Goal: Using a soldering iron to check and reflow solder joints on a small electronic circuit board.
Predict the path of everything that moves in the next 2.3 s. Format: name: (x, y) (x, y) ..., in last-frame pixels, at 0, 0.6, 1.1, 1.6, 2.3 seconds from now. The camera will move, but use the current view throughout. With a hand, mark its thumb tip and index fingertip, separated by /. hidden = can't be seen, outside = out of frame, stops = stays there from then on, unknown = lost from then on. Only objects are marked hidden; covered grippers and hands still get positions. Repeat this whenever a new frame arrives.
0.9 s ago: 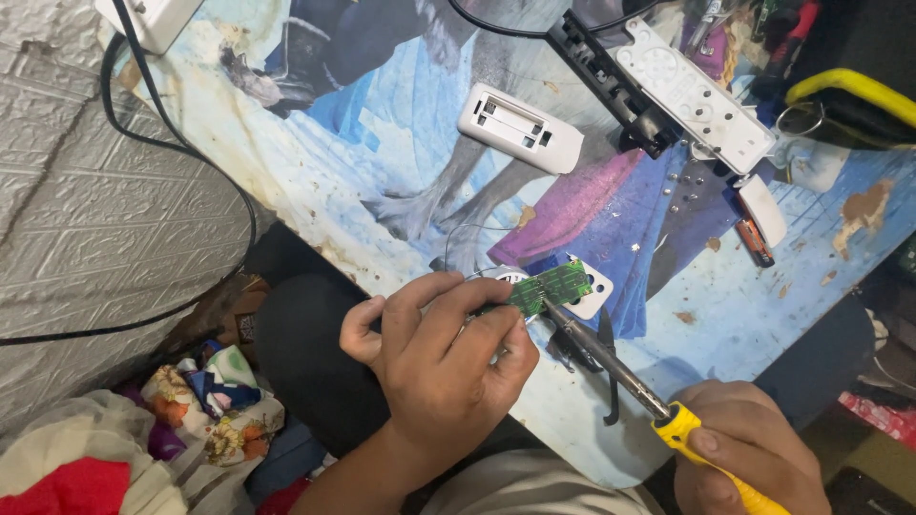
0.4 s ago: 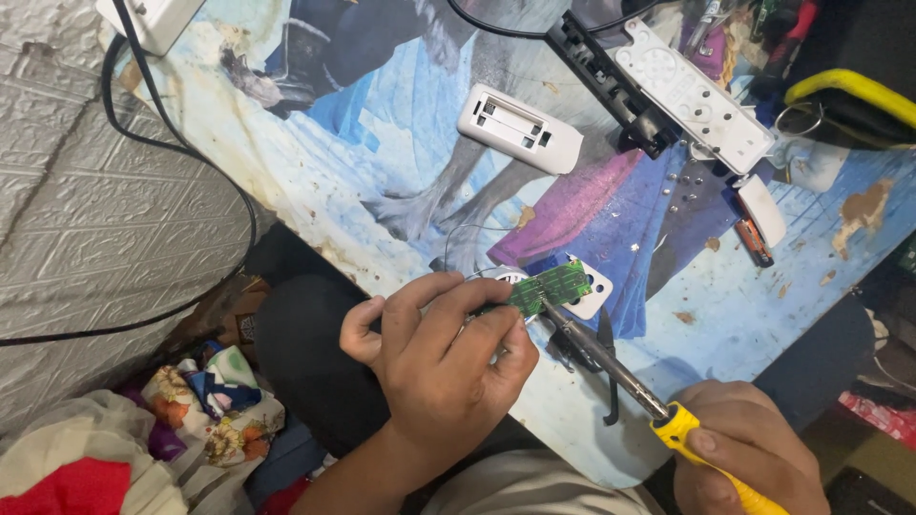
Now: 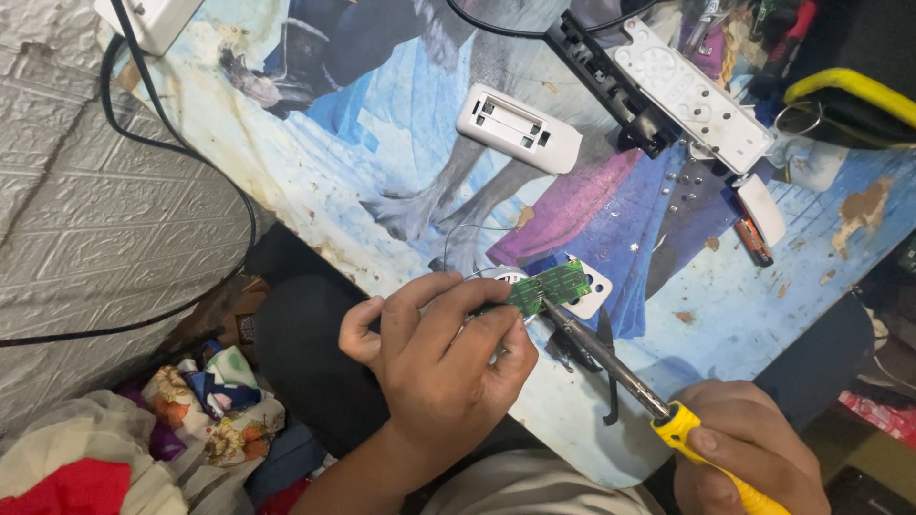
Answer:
yellow-handled soldering iron: (670, 421) (701, 424) (693, 418) (696, 414) (679, 416)
right hand: (718, 464)/(691, 426) (746, 474)/(733, 426) (736, 460)/(720, 425) (734, 456)/(725, 416) (701, 439)/(705, 412)

